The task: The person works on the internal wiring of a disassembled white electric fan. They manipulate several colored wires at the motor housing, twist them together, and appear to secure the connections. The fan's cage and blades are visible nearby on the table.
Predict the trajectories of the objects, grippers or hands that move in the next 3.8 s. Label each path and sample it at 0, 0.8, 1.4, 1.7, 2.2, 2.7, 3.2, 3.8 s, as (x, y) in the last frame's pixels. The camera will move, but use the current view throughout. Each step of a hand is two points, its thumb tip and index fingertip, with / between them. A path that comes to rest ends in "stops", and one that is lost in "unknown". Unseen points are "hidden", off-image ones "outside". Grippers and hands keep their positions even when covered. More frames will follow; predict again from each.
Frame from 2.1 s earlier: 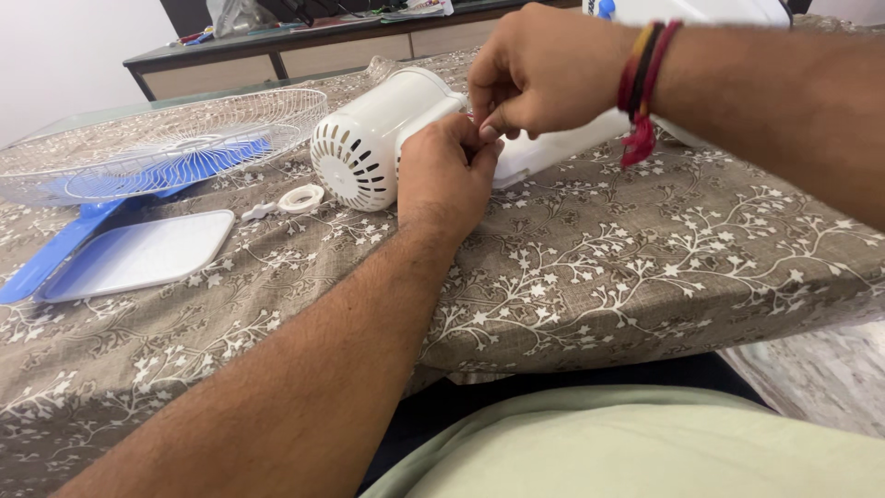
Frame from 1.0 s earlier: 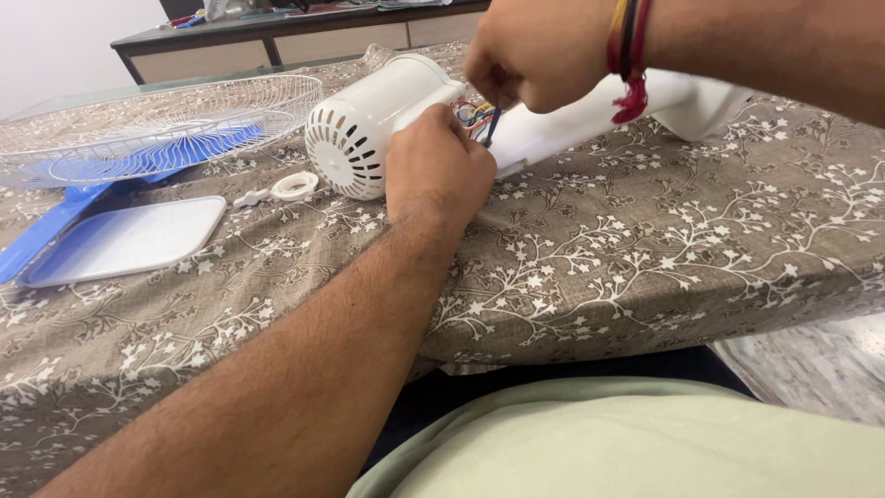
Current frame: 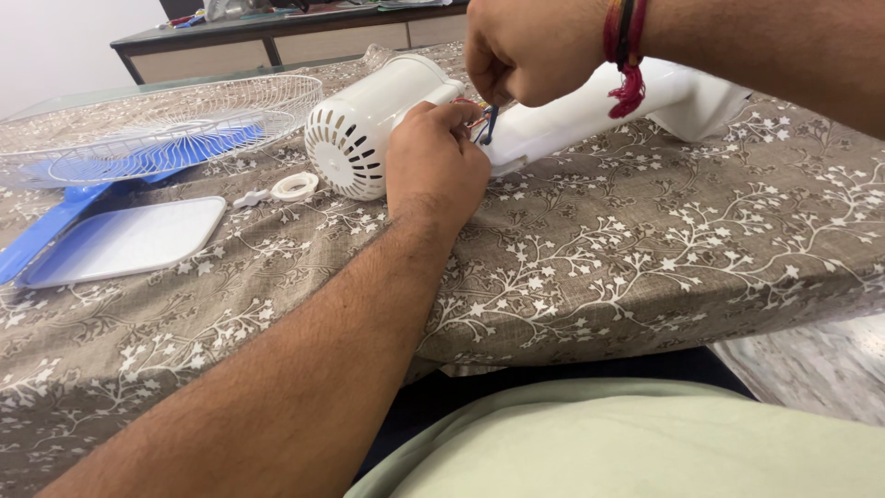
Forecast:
thin dark screwdriver bit: (494, 118) (495, 108) (497, 100) (489, 107) (489, 112) (490, 112) (491, 113) (477, 111)
left hand: (461, 136)/(477, 115) (489, 124)/(479, 125) (451, 118)/(470, 92) (455, 124)/(480, 91) (457, 134)/(482, 98) (463, 130)/(482, 100) (464, 131)/(483, 102) (487, 127)/(489, 110)
right hand: (509, 94)/(496, 100) (494, 106)/(490, 102) (501, 98)/(502, 93) (497, 108)/(492, 98) (495, 105)/(491, 99) (495, 109)/(493, 103) (495, 111)/(493, 103) (487, 123)/(485, 113)

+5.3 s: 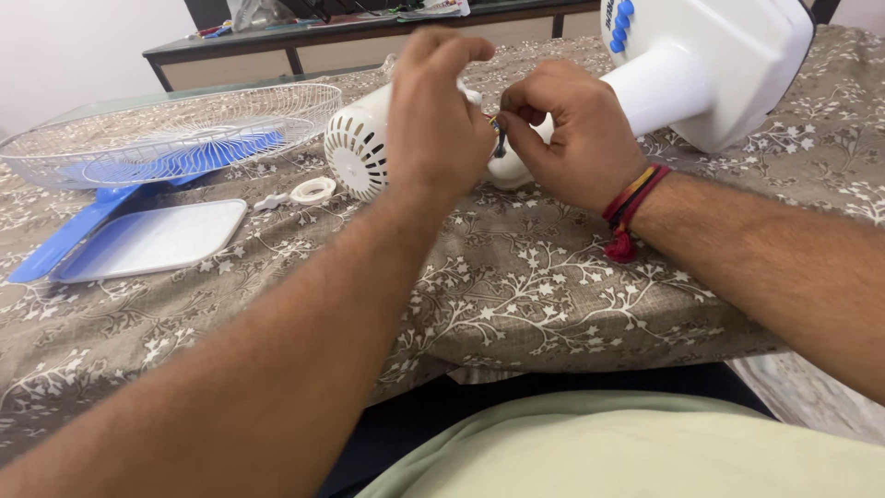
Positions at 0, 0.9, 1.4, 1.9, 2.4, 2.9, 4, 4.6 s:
white fan body with vented motor housing: (376, 133) (415, 139) (421, 133) (417, 139) stops
left hand: (462, 102)/(488, 52) (457, 147)/(401, 112) (458, 145)/(392, 101) (460, 146)/(395, 104) (461, 145)/(398, 99) (463, 150)/(398, 106) stops
right hand: (505, 121)/(512, 112) (509, 128)/(493, 96) (501, 145)/(474, 152) (493, 112)/(489, 110) (490, 125)/(491, 120) (508, 131)/(488, 145) (518, 137)/(531, 143) (530, 138)/(544, 134)

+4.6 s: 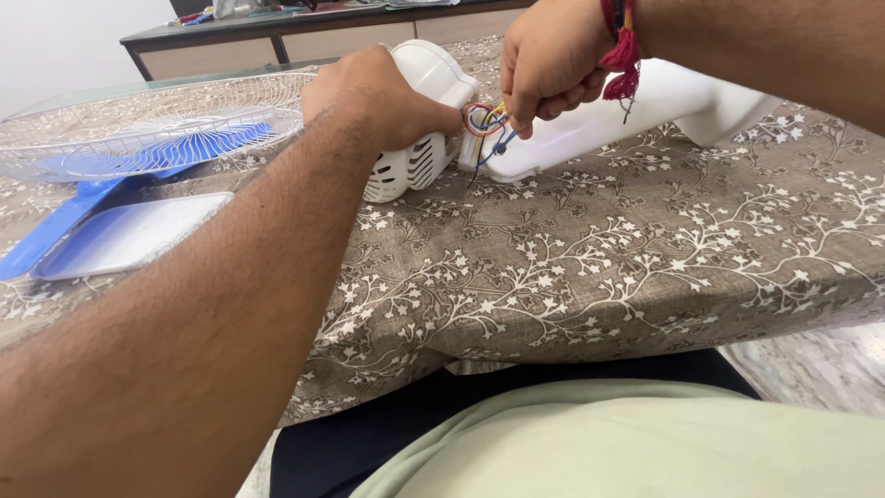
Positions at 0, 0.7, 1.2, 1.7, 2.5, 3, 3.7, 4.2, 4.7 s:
white fan body with vented motor housing: (418, 133) (413, 134) (417, 130) (420, 133) (387, 126) (334, 125) (383, 121) stops
thin dark screwdriver bit: (507, 133) (498, 139) (508, 128) (519, 117) hidden hidden (533, 104) (513, 103) (489, 109)
left hand: (461, 134)/(392, 97) (458, 137)/(389, 96) (459, 133)/(391, 94) (463, 134)/(393, 95) (426, 115)/(378, 97) (443, 80)/(439, 86) (453, 97)/(469, 120) (466, 115)/(478, 122) (473, 121)/(483, 130)
right hand: (527, 128)/(542, 125) (512, 117)/(515, 117) (520, 130)/(531, 134) (535, 114)/(533, 115) (523, 160)/(513, 98) (523, 93)/(526, 95) (542, 111)/(539, 102) (528, 115)/(519, 99) (500, 100)/(489, 97)

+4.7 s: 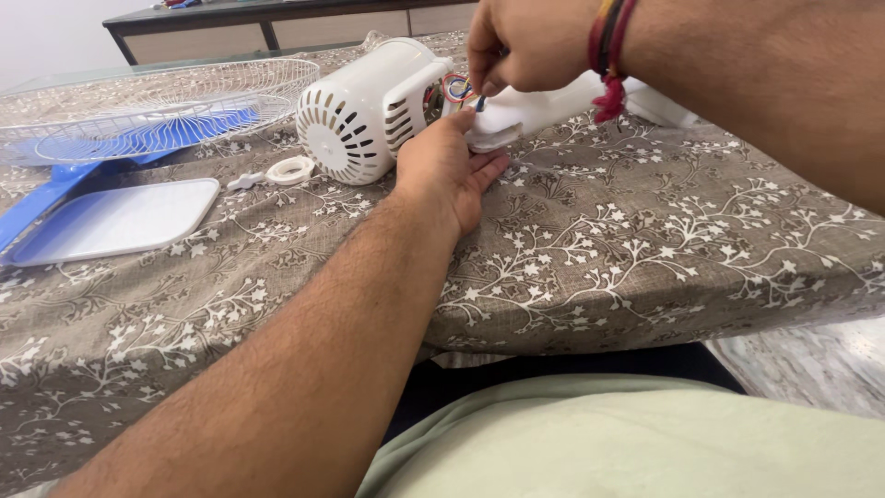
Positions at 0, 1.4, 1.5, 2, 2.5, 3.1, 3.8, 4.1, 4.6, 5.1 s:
thin dark screwdriver bit: (483, 97) (471, 79) (472, 71) (484, 96) (486, 77) (485, 87) (483, 98) stops
left hand: (466, 109)/(476, 119) (464, 112)/(477, 117) (460, 102)/(477, 109) (461, 111)/(476, 116) (461, 107)/(473, 117) (448, 101)/(461, 112) (437, 91)/(464, 104) (433, 83)/(463, 100) stops
right hand: (494, 88)/(482, 85) (477, 92)/(474, 99) (471, 91)/(473, 90) (471, 92)/(502, 90) (494, 84)/(480, 90) (487, 93)/(483, 93) (489, 97)/(495, 94) (489, 103)/(497, 98) (470, 96)/(485, 85) (473, 77)/(491, 71)

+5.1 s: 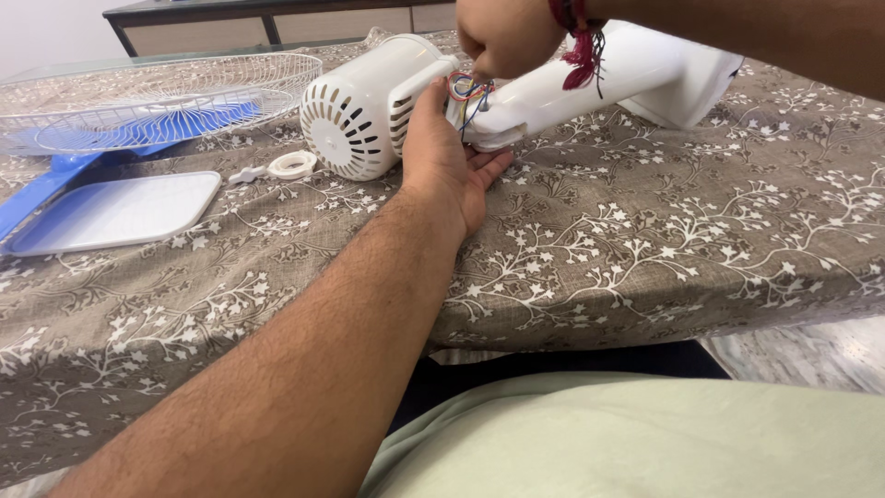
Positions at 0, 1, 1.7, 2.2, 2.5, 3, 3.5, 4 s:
thin dark screwdriver bit: (485, 94) hidden (480, 59) (481, 89) (481, 105) (485, 93) (490, 79) (499, 77)
bundle of colored wires: (469, 87) (469, 87) (469, 87) (469, 87) (469, 87) (489, 90) (492, 91) (499, 91)
left hand: (436, 79)/(467, 96) (453, 103)/(480, 110) (443, 96)/(460, 94) (470, 59)/(464, 53) (480, 72)/(462, 76) (489, 76)/(488, 68) (496, 77)/(487, 74) (497, 84)/(491, 81)
right hand: (475, 74)/(493, 68) (459, 82)/(481, 76) (478, 102)/(449, 107) (500, 125)/(501, 138) (485, 121)/(506, 83) (489, 103)/(503, 66) (492, 101)/(508, 64) (501, 108)/(513, 70)

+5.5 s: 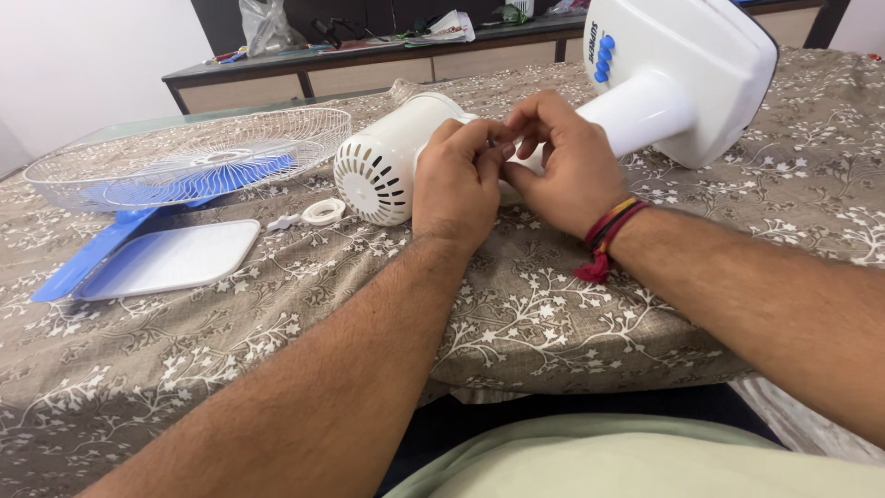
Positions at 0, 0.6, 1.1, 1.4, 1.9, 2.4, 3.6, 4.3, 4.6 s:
left hand: (498, 149)/(506, 138) (501, 149)/(490, 141) (507, 138)/(496, 139) (497, 136)/(481, 152) (492, 132)/(476, 144) (488, 131)/(482, 128) (497, 131)/(480, 138) (496, 129)/(477, 142) (495, 132)/(481, 145)
right hand: (506, 162)/(514, 121) (506, 161)/(512, 137) (497, 154)/(513, 131) (526, 152)/(526, 111) (526, 155)/(525, 119) (518, 162)/(519, 124) (496, 162)/(502, 107) (494, 155)/(505, 103) (507, 156)/(506, 117)

